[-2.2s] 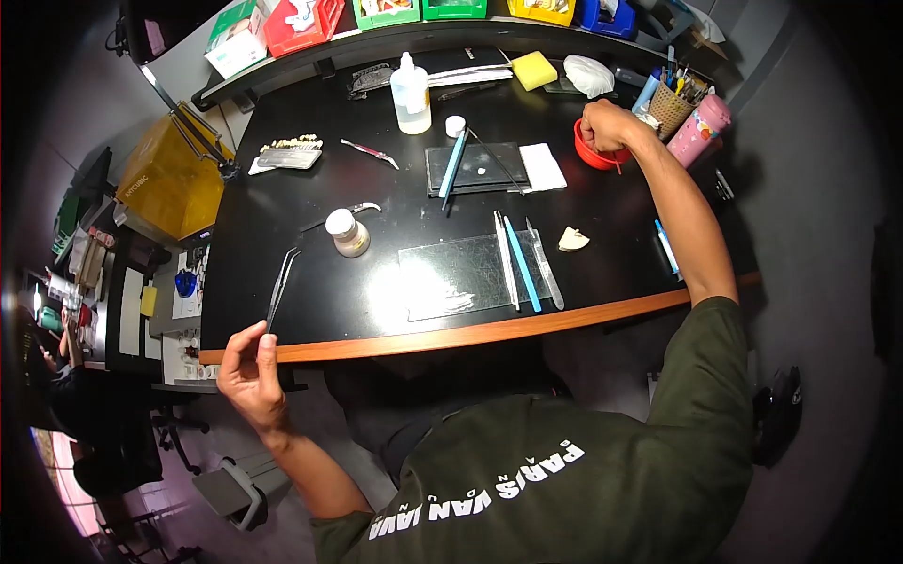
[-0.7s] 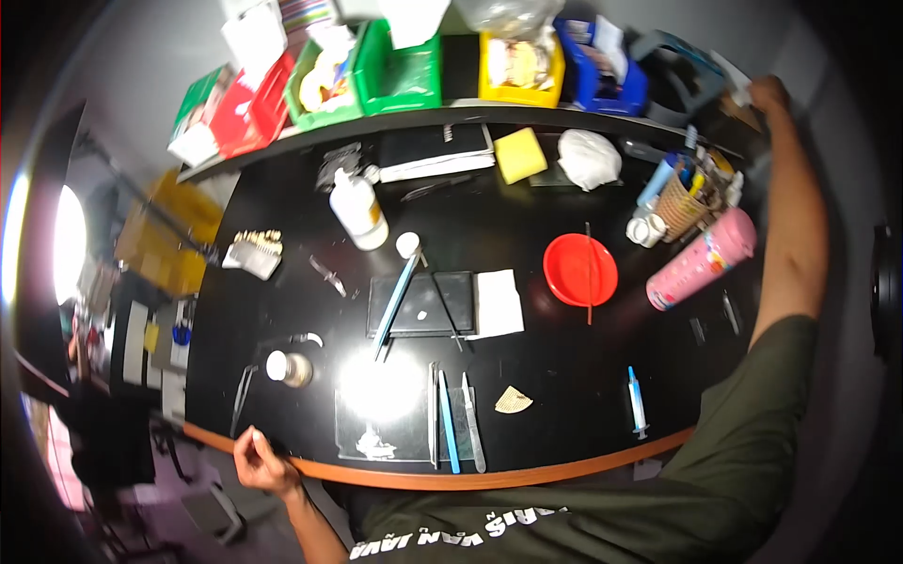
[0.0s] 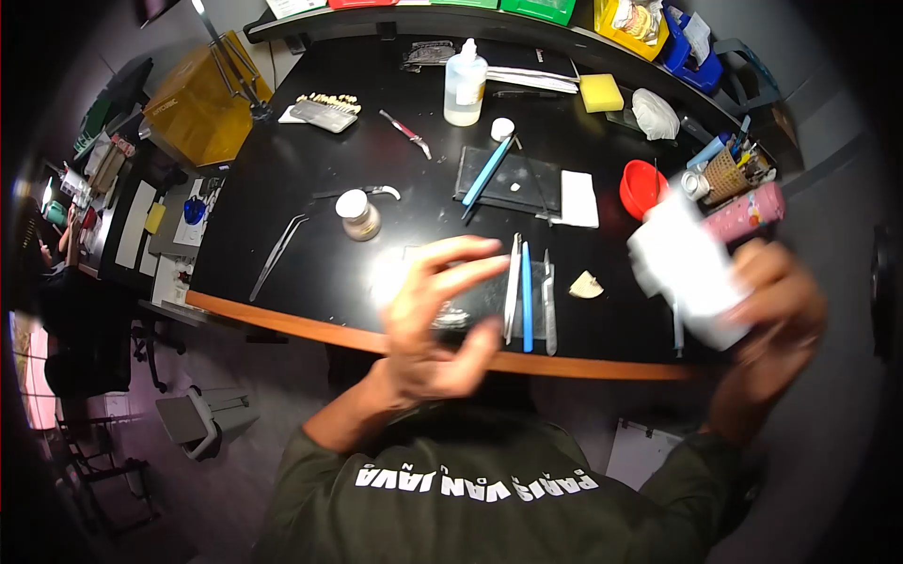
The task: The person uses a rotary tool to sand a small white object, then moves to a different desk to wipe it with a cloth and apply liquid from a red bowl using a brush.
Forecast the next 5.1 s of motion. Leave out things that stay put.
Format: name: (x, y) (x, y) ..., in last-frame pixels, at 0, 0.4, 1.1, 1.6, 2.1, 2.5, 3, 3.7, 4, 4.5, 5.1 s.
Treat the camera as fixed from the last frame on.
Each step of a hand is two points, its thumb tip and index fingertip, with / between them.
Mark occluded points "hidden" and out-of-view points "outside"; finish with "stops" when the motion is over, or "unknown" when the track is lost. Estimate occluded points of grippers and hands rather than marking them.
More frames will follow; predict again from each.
white tissue cloth: (686, 268) (385, 445) (345, 338) (339, 337) (328, 326) (325, 311) (333, 323) (329, 335) (328, 332) (335, 333) (339, 333)
small white dental crown: hidden hidden (341, 296) (342, 292) (318, 281) (320, 284) (323, 287) (330, 288) (331, 286) (343, 288) (342, 284)
left hand: (475, 319)/(488, 269) (404, 427)/(399, 404) (340, 301)/(336, 288) (342, 300)/(342, 285) (320, 286)/(324, 276) (319, 292)/(322, 281) (321, 289)/(326, 277) (332, 290)/(336, 280) (334, 289)/(334, 273) (342, 293)/(342, 276) (341, 288)/(342, 281)
right hand: (743, 340)/(740, 297) (392, 445)/(380, 436) (346, 300)/(344, 290) (350, 297)/(348, 287) (337, 304)/(338, 285) (328, 311)/(324, 299) (345, 286)/(339, 276) (346, 293)/(340, 261) (343, 293)/(347, 243) (350, 294)/(357, 249) (351, 292)/(355, 262)

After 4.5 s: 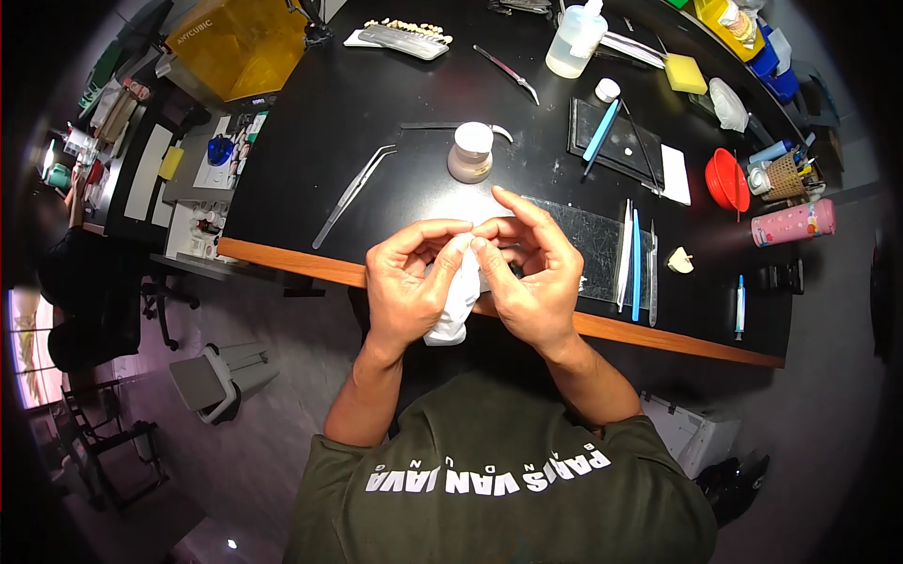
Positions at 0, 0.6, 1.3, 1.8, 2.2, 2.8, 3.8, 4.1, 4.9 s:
white tissue cloth: (456, 293) (457, 293) (455, 294) (457, 294) (461, 300) (461, 300) (466, 282) (460, 280) (448, 268)
small white dental crown: (470, 238) (465, 233) (466, 234) (467, 233) (469, 241) (463, 237) (463, 214) hidden hidden
left hand: (465, 243)/(466, 223) (459, 237)/(462, 228) (462, 241)/(462, 227) (463, 246)/(463, 228) (463, 246)/(463, 235) (457, 243)/(455, 230) (460, 226)/(459, 211) (451, 223)/(457, 207) (432, 219)/(431, 209)
right hand: (480, 245)/(497, 192) (481, 244)/(491, 207) (479, 240)/(478, 232) (477, 239)/(475, 232) (478, 244)/(478, 238) (472, 242)/(470, 237) (474, 219)/(474, 217) (468, 216)/(468, 214) (460, 237)/(457, 224)

